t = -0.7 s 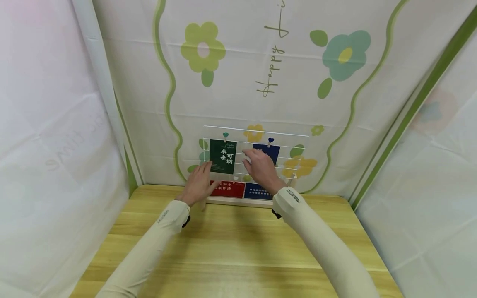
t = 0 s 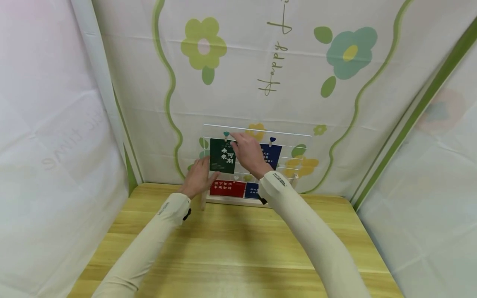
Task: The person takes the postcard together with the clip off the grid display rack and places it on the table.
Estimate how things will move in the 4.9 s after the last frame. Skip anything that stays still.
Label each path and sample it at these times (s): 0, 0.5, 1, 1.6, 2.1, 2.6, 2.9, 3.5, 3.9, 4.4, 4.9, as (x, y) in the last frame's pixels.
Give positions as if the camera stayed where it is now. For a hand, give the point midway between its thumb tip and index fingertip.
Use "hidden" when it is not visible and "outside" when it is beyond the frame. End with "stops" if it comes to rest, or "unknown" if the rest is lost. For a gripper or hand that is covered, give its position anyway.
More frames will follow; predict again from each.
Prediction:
green postcard: (222, 156) (222, 156) (222, 156) (222, 156) (223, 157) (224, 159) (223, 161) (222, 164) (221, 167) (218, 170) (215, 174)
teal heart clip: (226, 136) (226, 136) (225, 135) (226, 134) (226, 134) (227, 134) (229, 135) (234, 137) (237, 141) (241, 147) (247, 152)
left hand: (213, 164) (212, 160) (210, 157) (210, 156) (210, 157) (210, 160) (209, 162) (207, 165) (206, 167) (203, 172) (200, 175)
right hand: (229, 139) (226, 134) (224, 134) (224, 134) (224, 131) (225, 131) (227, 132) (232, 134) (236, 138) (239, 144) (245, 150)

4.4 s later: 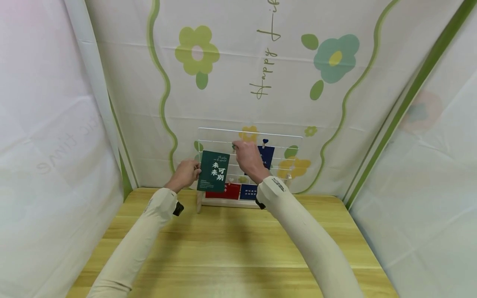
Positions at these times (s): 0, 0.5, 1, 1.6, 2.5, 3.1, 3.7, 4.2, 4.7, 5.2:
green postcard: (213, 171) (210, 175) (207, 180) (203, 186) (199, 195) (195, 200) (192, 205) (188, 210) (183, 215) (177, 220)
teal heart clip: (235, 148) (240, 153) (247, 160) (252, 168) (260, 178) (267, 185) (271, 190) (274, 195) (276, 199) (277, 202)
left hand: (198, 173) (195, 177) (191, 181) (187, 188) (182, 195) (178, 200) (176, 207) (172, 212) (167, 218) (161, 223)
right hand: (233, 146) (238, 151) (245, 158) (250, 166) (259, 176) (266, 183) (271, 189) (275, 194) (276, 199) (278, 200)

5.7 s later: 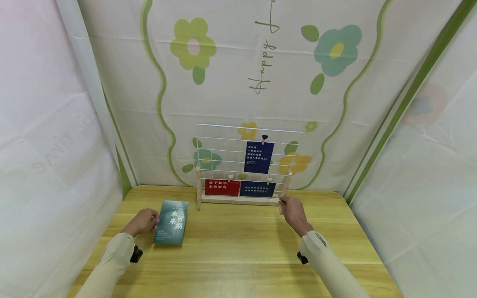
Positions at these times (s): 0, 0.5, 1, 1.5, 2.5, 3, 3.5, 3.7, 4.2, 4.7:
green postcard: (171, 223) (167, 225) (165, 228) (165, 231) (162, 233) stops
teal heart clip: (281, 204) (283, 208) (285, 212) (288, 217) (295, 224) (296, 228) stops
left hand: (154, 225) (150, 229) (147, 232) (146, 236) (143, 238) stops
right hand: (281, 203) (284, 208) (286, 212) (289, 217) (296, 225) (300, 231) stops

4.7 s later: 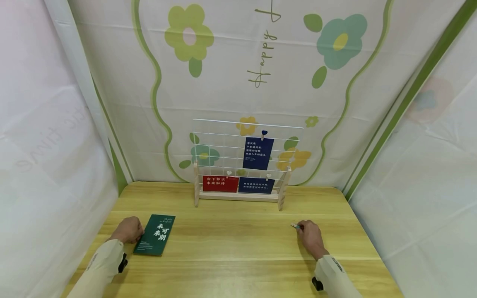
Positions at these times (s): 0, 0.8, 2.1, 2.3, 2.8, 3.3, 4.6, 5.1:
left hand: (137, 237) (147, 225) (218, 177) (220, 174) (232, 165) (238, 160) (245, 155) (244, 154)
right hand: (299, 230) (294, 202) (275, 141) (273, 139) (269, 132) (265, 131) stops

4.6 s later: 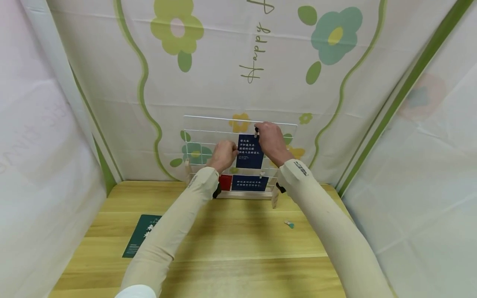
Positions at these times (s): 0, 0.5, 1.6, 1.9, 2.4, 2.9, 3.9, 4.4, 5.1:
blue portrait-format postcard: (250, 151) (249, 152) (228, 170) (219, 178) (206, 191) (196, 203) (183, 221) (180, 226) (176, 230)
dark blue heart clip: (256, 131) (257, 132) (263, 142) (263, 149) (264, 159) (264, 172) (271, 197) (274, 206) (276, 215)
left hand: (237, 153) (236, 152) (213, 169) (204, 176) (189, 189) (180, 200) (167, 220) (165, 226) (162, 230)
right hand: (258, 129) (258, 127) (264, 139) (263, 146) (265, 157) (265, 170) (271, 198) (274, 207) (277, 215)

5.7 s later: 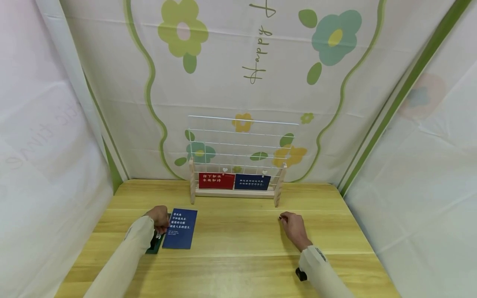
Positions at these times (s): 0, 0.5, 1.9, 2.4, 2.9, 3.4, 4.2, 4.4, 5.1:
left hand: (166, 229) (165, 230) (163, 231) (162, 231) (162, 229) (177, 208) (195, 188) (196, 184) (197, 174)
right hand: (282, 220) (283, 225) (285, 227) (285, 226) (280, 218) (255, 198) (233, 175) (229, 173) (225, 171)

